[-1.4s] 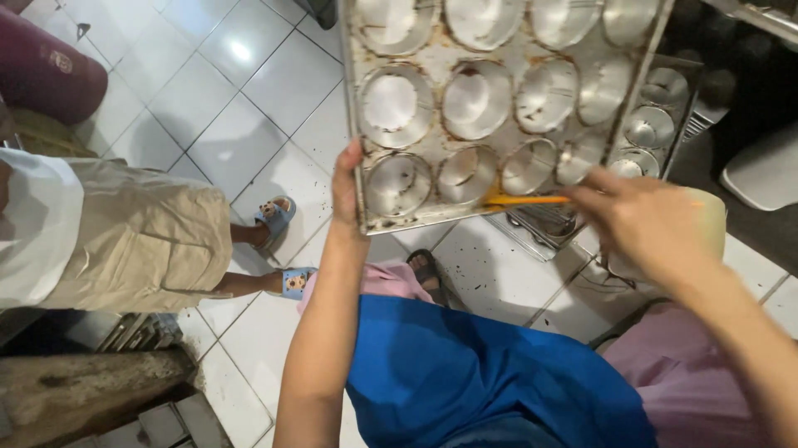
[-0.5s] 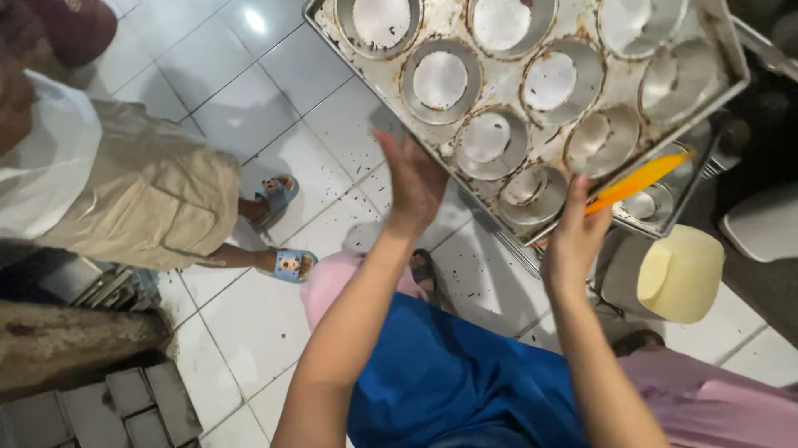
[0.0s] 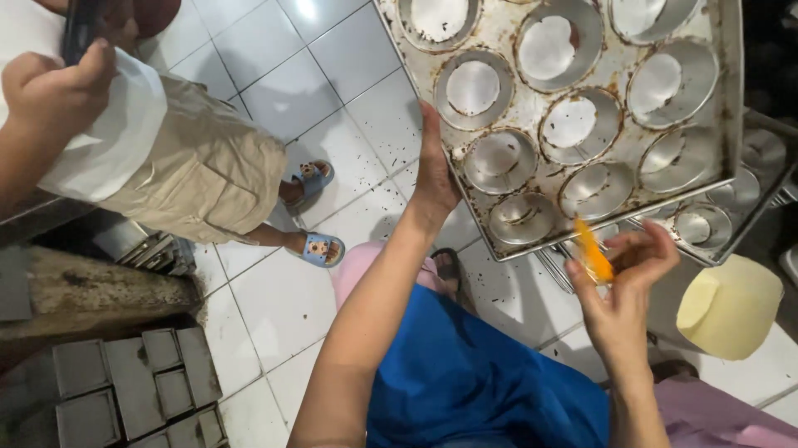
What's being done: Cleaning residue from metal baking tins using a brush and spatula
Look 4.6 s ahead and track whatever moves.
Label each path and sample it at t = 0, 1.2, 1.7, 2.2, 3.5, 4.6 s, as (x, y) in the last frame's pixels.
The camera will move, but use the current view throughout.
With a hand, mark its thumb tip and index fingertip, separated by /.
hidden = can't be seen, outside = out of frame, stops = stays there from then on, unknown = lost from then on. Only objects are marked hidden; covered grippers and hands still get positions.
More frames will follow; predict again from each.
twelve-cup metal muffin tin: (567, 77) (583, 93) (581, 92) (604, 97) (593, 98) (610, 92)
orange plastic spatula: (605, 271) (532, 250) (534, 263) (574, 247) (615, 243) (553, 237)
left hand: (416, 105)/(471, 92) (419, 113)/(474, 95) (419, 104)/(467, 82) (450, 109)/(485, 90) (457, 90)/(470, 59) (488, 121)/(488, 98)
right hand: (575, 263)/(643, 230) (516, 246)/(525, 261) (524, 262)/(531, 269) (560, 254)/(551, 232) (588, 244)/(590, 231) (540, 228)/(547, 226)

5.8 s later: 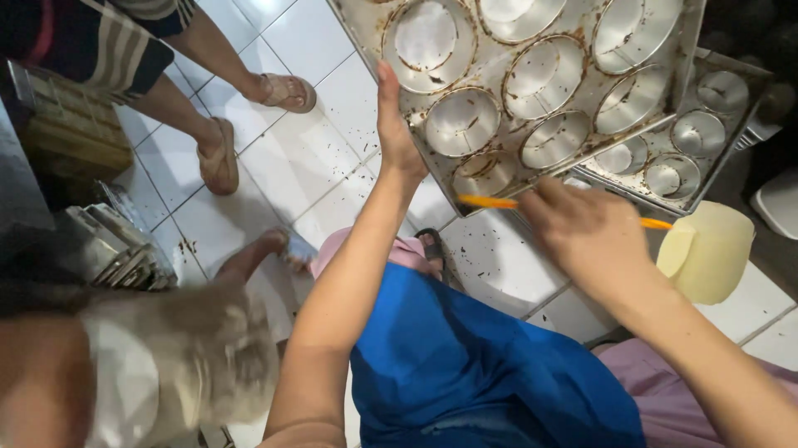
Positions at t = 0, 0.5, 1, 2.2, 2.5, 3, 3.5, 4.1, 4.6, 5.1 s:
twelve-cup metal muffin tin: (534, 47) (532, 50) (544, 63) (500, 33) (515, 90) (570, 146) (567, 161) (566, 123) (594, 136) (603, 143)
orange plastic spatula: (559, 210) (585, 204) (558, 202) (575, 218) (682, 154) (699, 103) (658, 102) (670, 163) (595, 180) (601, 170)
left hand: (380, 74)/(411, 41) (399, 73)/(407, 50) (422, 67)/(432, 32) (376, 74)/(385, 63) (395, 90)/(421, 71) (468, 129)/(494, 129) (484, 136)/(471, 160) (451, 101)/(455, 85) (473, 110)/(496, 84) (478, 111)/(502, 87)
right hand: (525, 212)/(534, 204) (563, 214)/(569, 175) (528, 212)/(516, 194) (559, 225)/(556, 218) (665, 159)/(675, 145) (693, 111)/(653, 99) (646, 140)/(641, 131) (657, 165)/(657, 149) (580, 179)/(579, 160) (591, 176)/(582, 156)

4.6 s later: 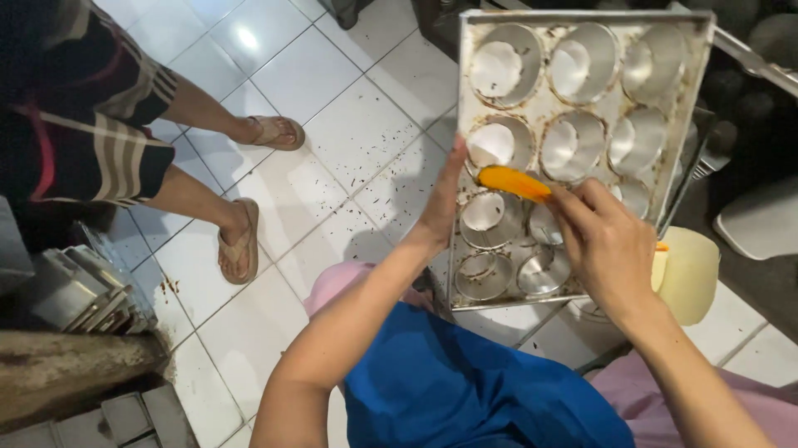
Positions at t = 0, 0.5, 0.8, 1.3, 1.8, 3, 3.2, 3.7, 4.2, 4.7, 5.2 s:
twelve-cup metal muffin tin: (565, 168) (573, 174) (554, 149) (556, 151) (569, 138) (569, 151) (585, 160) (580, 153) (549, 141) (527, 132) (532, 128)
orange plastic spatula: (569, 207) (573, 198) (605, 218) (569, 225) (629, 187) (625, 192) (620, 201) (617, 228) (552, 287) (663, 248) (582, 262)
left hand: (458, 147)/(476, 123) (463, 148)/(481, 125) (437, 146)/(445, 121) (434, 166)/(438, 153) (455, 178)/(464, 174) (446, 161)/(452, 136) (476, 177)/(490, 187) (462, 162)/(460, 139) (426, 138)/(436, 112) (400, 139)/(422, 109) (415, 152)/(411, 135)
right hand: (556, 206)/(553, 190) (565, 203)/(556, 186) (593, 224)/(597, 208) (557, 227)/(555, 222) (607, 174)/(596, 152) (598, 194)/(602, 172) (598, 197)/(601, 184) (594, 228)/(596, 208) (537, 294)/(533, 269) (653, 245)/(663, 240) (580, 254)/(583, 256)

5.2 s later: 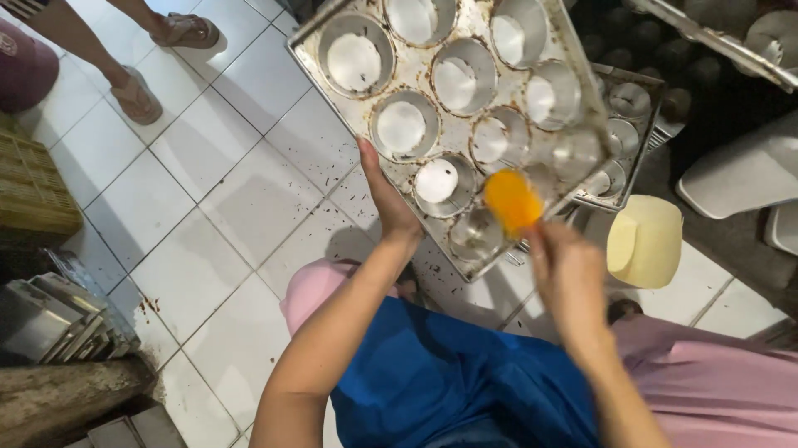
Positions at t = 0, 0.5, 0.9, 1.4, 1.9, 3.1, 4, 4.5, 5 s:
twelve-cup metal muffin tin: (471, 112) (486, 120) (496, 160) (506, 169) (511, 170) (503, 155) (516, 175) (496, 148) (485, 134)
orange plastic spatula: (536, 236) (579, 212) (610, 141) (627, 148) (630, 150) (663, 164) (575, 180) (573, 209) (557, 203)
left hand: (357, 148)/(358, 132) (370, 152)/(378, 135) (378, 139)/(416, 119) (410, 152)/(442, 148) (416, 150)/(445, 144) (394, 141)/(426, 132) (412, 153)/(426, 142) (401, 152)/(425, 145) (400, 135)/(402, 143)
right hand: (532, 229)/(537, 231) (563, 221)/(569, 218) (594, 157)/(600, 146) (618, 164)/(620, 145) (621, 163)/(622, 144) (636, 166)/(646, 156) (555, 186)/(559, 176) (551, 199)/(559, 191) (538, 206)/(540, 203)

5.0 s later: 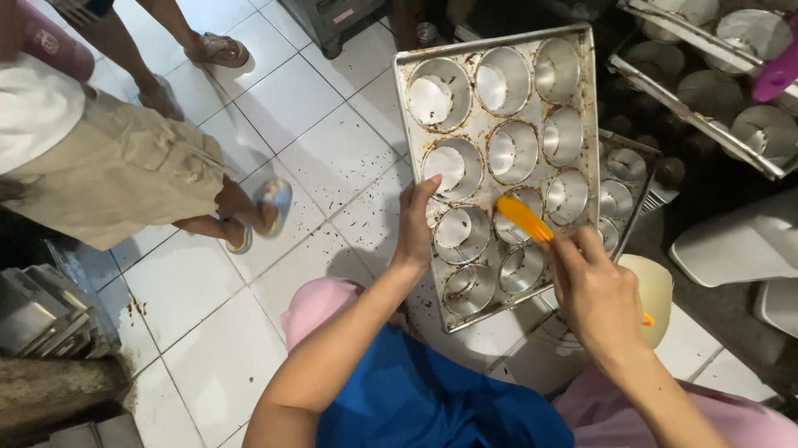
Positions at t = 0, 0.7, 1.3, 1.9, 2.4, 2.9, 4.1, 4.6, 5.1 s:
twelve-cup metal muffin tin: (511, 180) (515, 160) (520, 160) (526, 169) (510, 176) (520, 224) (527, 272) (539, 272) (536, 265)
orange plastic spatula: (567, 253) (593, 265) (584, 273) (609, 266) (644, 276) (717, 259) (707, 270) (670, 271) (705, 276)
left hand: (440, 169)/(429, 175) (429, 169)/(417, 172) (466, 168)/(429, 189) (446, 199)/(444, 195) (417, 206)/(427, 192) (424, 230)/(441, 218) (442, 225)/(455, 229) (455, 223)/(463, 235) (451, 220)/(459, 227)
right hand: (550, 253)/(552, 251) (570, 261)/(576, 261) (576, 272)/(573, 262) (594, 261)/(593, 258) (630, 265)/(633, 270) (690, 240)/(702, 240) (676, 265)/(679, 256) (645, 274)/(647, 262) (671, 263)/(678, 256)

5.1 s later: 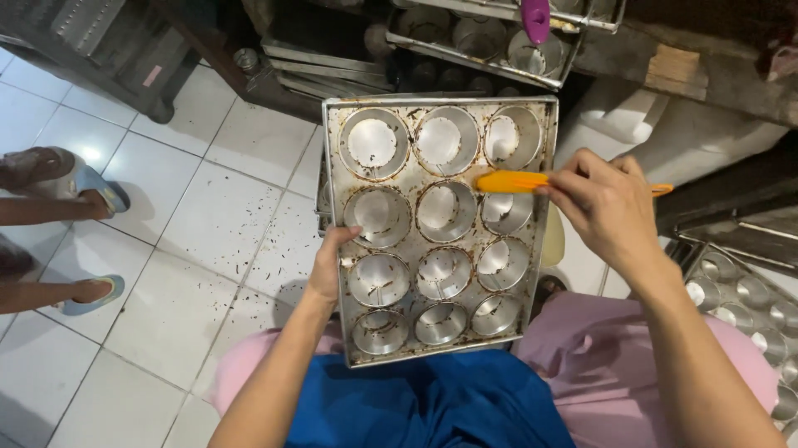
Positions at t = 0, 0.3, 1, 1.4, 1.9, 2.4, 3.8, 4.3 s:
twelve-cup metal muffin tin: (444, 234) (443, 234) (425, 211) (437, 217) (419, 197) (416, 203) (431, 207) (447, 222)
orange plastic spatula: (571, 185) (564, 191) (541, 225) (587, 199) (604, 186) (582, 146) (571, 135) (541, 135)
left hand: (347, 231)/(363, 231) (350, 235)/(357, 227) (328, 228)/(347, 219) (343, 243)/(348, 230) (335, 236)/(342, 208) (340, 238)/(343, 228) (354, 245)/(356, 228) (373, 272)/(368, 269)
right hand: (542, 186)/(545, 177) (540, 193)/(542, 188) (523, 228)/(524, 224) (569, 189)/(558, 175) (575, 188)/(580, 179) (574, 143)/(578, 137) (564, 138)/(567, 128) (542, 145)/(545, 129)

